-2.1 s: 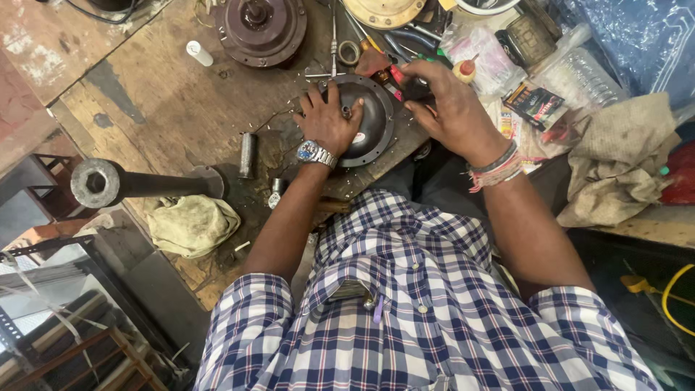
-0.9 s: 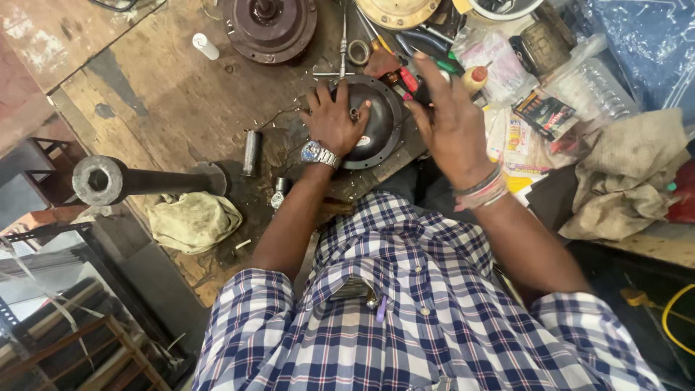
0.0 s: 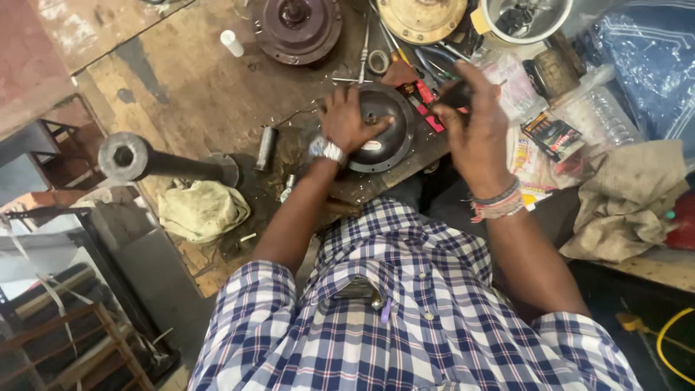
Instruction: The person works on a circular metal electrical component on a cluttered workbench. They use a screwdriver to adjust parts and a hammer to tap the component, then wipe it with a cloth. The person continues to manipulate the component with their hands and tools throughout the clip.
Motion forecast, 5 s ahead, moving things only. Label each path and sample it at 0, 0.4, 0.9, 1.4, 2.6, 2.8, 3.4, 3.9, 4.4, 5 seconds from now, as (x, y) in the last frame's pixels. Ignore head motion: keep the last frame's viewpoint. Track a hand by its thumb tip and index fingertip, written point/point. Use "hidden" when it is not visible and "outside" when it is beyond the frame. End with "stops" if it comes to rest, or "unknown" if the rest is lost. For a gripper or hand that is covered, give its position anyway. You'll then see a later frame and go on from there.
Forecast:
black-handled screwdriver: (452, 96) (441, 81) (439, 77) (424, 63) (450, 114) (450, 115) (455, 114) (455, 104) (457, 110) (461, 108)
left hand: (389, 123)/(354, 83) (385, 130)/(372, 85) (386, 131)/(373, 88) (383, 121)/(375, 89) (374, 119)/(372, 110) (376, 116)/(373, 111) (373, 127)/(341, 77) (377, 115)/(368, 87) (381, 108)/(364, 77) (377, 107)/(364, 81)
right hand: (435, 104)/(460, 62) (433, 89)/(446, 45) (427, 85)/(442, 44) (426, 79)/(420, 32) (438, 127)/(460, 87) (438, 128)/(458, 89) (437, 127)/(463, 88) (441, 108)/(467, 71) (442, 115)/(469, 79) (444, 112)/(471, 80)

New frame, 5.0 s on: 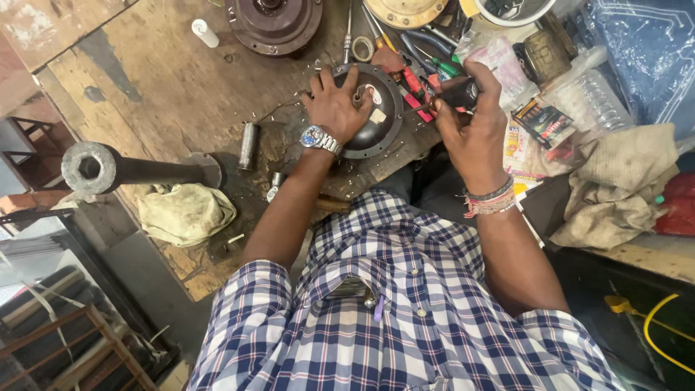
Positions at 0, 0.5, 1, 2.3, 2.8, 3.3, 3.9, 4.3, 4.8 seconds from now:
black-handled screwdriver: (457, 96) (438, 93) (430, 76) (424, 82) (435, 83) (422, 72) (482, 92) (439, 103) (429, 98)
left hand: (368, 95)/(353, 67) (368, 94)/(353, 67) (367, 96)/(350, 67) (366, 97)/(348, 71) (370, 93)/(349, 66) (369, 95)/(352, 68) (374, 138)/(336, 75) (359, 143)/(331, 104) (361, 64)/(381, 77)
right hand: (439, 100)/(468, 66) (423, 100)/(437, 61) (422, 88)/(425, 56) (442, 56)/(421, 61) (469, 56)/(448, 63) (436, 44)/(423, 56) (470, 91)/(483, 78) (443, 125)/(442, 110) (355, 163)/(398, 112)

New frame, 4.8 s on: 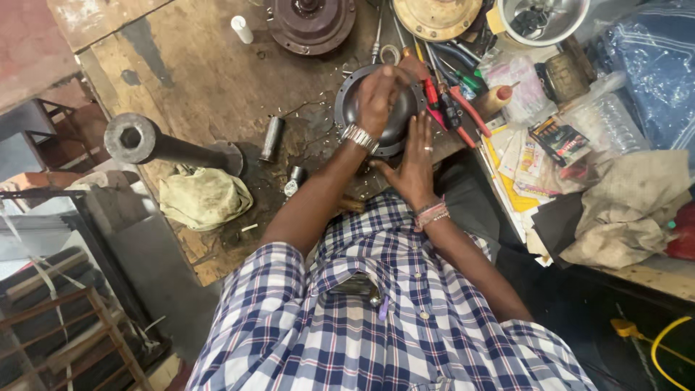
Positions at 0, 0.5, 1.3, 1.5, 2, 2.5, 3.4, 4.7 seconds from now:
dark round fan motor housing: (380, 110) (381, 109) (395, 106) (380, 95) (377, 85) (380, 93) (384, 115) (383, 107)
wooden-handled hammer: (343, 202) (343, 202) (343, 202) (343, 202) (343, 202) (343, 202) (343, 202) (312, 196)
short steel tube: (271, 139) (271, 139) (271, 139) (271, 139) (271, 139) (271, 139) (271, 139) (304, 93)
left hand: (388, 68)/(405, 83) (363, 69)/(387, 59) (374, 86)/(373, 74) (354, 73)/(371, 76) (350, 75)/(384, 82) (352, 73)/(379, 82) (398, 156)/(371, 99) (319, 101)/(309, 89)
right hand: (372, 164)/(419, 118) (392, 162)/(420, 117) (556, 347)/(576, 311) (556, 341)/(579, 307) (571, 340)/(590, 304) (530, 314)/(546, 284) (398, 236)/(394, 209) (340, 211)/(323, 188)

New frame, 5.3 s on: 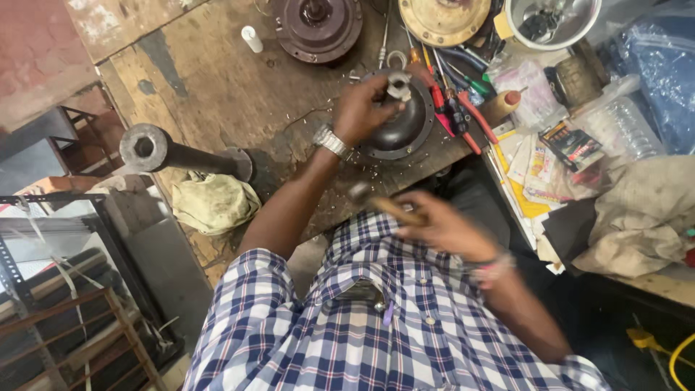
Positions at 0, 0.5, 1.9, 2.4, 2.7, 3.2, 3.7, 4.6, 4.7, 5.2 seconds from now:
dark round fan motor housing: (391, 115) (391, 115) (391, 115) (391, 115) (391, 115) (391, 115) (388, 122) (402, 188) (402, 180) (382, 126)
wooden-handled hammer: (389, 206) (421, 97) (518, 40) (430, 132) (363, 199) (353, 190) stops
short steel tube: (396, 90) (390, 95) (392, 99) (390, 95) (316, 65) (301, 113) (288, 152) stops
left hand: (400, 104)/(395, 77) (396, 111)/(394, 82) (395, 114)/(392, 88) (394, 112)/(391, 85) (333, 79)/(317, 66) (328, 139)/(312, 114) (411, 77)/(411, 114) (428, 158)/(408, 170) (413, 143)/(410, 149) (386, 83)/(381, 106)
right hand: (398, 233)/(395, 200) (430, 130)/(447, 97) (531, 136)/(550, 91) (443, 163)/(452, 135) (380, 217)/(378, 195) (389, 168)/(411, 135) (389, 170)/(421, 129) (426, 65)/(423, 59) (438, 69)/(438, 61) (527, 204)/(524, 173)

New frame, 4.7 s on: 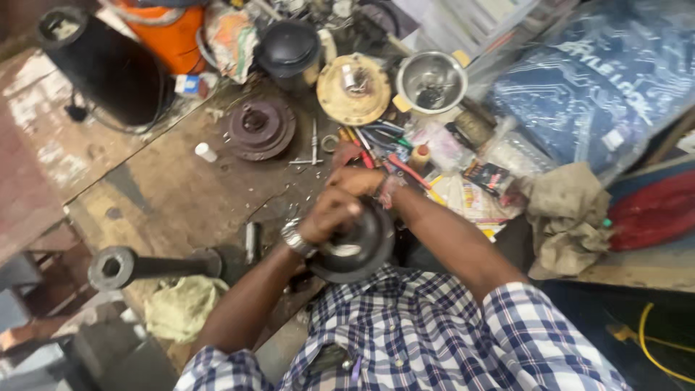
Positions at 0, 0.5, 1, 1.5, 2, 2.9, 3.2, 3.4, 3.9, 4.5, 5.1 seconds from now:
dark round fan motor housing: (354, 239) (324, 198) (327, 200) (326, 198) (334, 191) (336, 185) (337, 184) stops
oil bottle with red nozzle: (419, 156) (419, 156) (419, 156) (419, 156) (419, 156) (414, 153) (410, 149) (376, 156) (352, 160) stops
left hand: (352, 206)/(353, 211) (319, 164)/(321, 182) (325, 163)/(327, 183) (332, 164)/(336, 183) (345, 159)/(342, 176) (335, 236)/(319, 188) (331, 226)/(319, 179) (322, 220)/(314, 170) (320, 215)/(315, 169) stops
right hand: (361, 145)/(361, 138) (444, 231)/(436, 208) (373, 221)/(371, 208) (361, 227)/(353, 218) (365, 224)/(359, 215) (409, 166)/(429, 144) (402, 159)/(411, 137) (383, 173)/(383, 141) (364, 171)/(355, 150) stops

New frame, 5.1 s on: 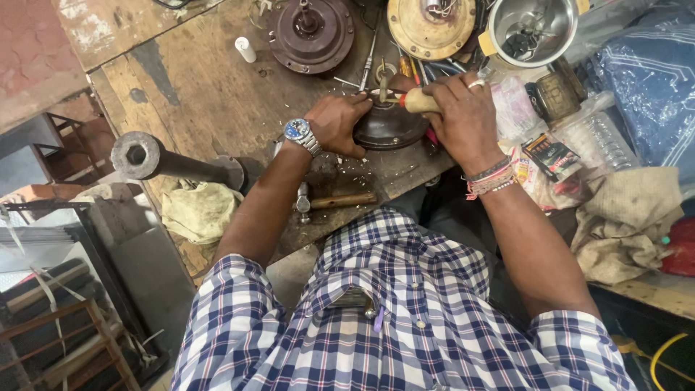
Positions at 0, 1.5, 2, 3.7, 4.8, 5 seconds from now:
oil bottle with red nozzle: (421, 101) (485, 109) (491, 109) stops
beige rag: (625, 223) (625, 223) (625, 223) (446, 176) (334, 110) (385, 145)
left hand: (359, 155)/(367, 101) (378, 167)/(373, 121) (392, 174)/(376, 123) (418, 179)/(443, 178) (336, 148)/(329, 121) (369, 178)/(355, 158)
right hand: (428, 117)/(426, 92) (474, 122)/(495, 100) (476, 120)/(506, 97) (445, 223)/(448, 191) (384, 185)/(391, 152) (393, 193)/(398, 154)

